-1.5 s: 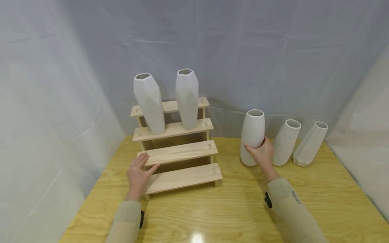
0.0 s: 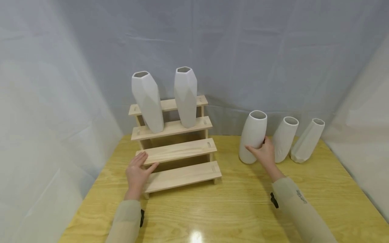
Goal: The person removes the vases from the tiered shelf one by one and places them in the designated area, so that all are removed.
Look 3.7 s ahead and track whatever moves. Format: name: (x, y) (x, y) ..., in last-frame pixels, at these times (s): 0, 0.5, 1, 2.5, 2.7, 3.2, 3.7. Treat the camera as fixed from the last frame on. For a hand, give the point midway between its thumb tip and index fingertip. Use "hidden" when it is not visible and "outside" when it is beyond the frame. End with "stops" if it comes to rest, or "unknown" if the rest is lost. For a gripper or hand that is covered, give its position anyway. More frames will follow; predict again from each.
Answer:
right hand: (246, 141) (246, 139) (248, 137) (234, 130) (227, 127) (211, 119) unknown

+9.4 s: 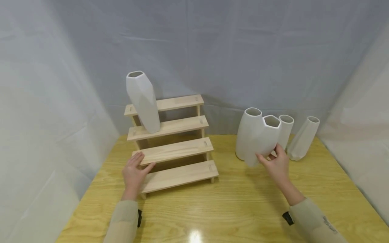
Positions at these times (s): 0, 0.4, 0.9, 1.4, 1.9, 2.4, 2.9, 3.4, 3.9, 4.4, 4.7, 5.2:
faceted white vase: (263, 140) (275, 144) (290, 146) (302, 148) (306, 150) (303, 150) (301, 151) stops
right hand: (254, 147) (266, 151) (280, 154) (291, 154) (295, 155) stops

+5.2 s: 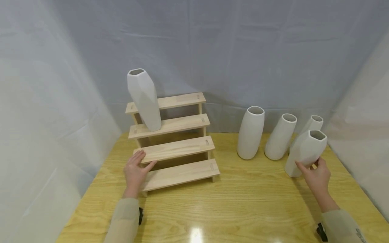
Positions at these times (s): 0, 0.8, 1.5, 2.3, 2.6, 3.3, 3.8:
right hand: (296, 157) (309, 156) (281, 153) (239, 140) (226, 135) (194, 122) unknown

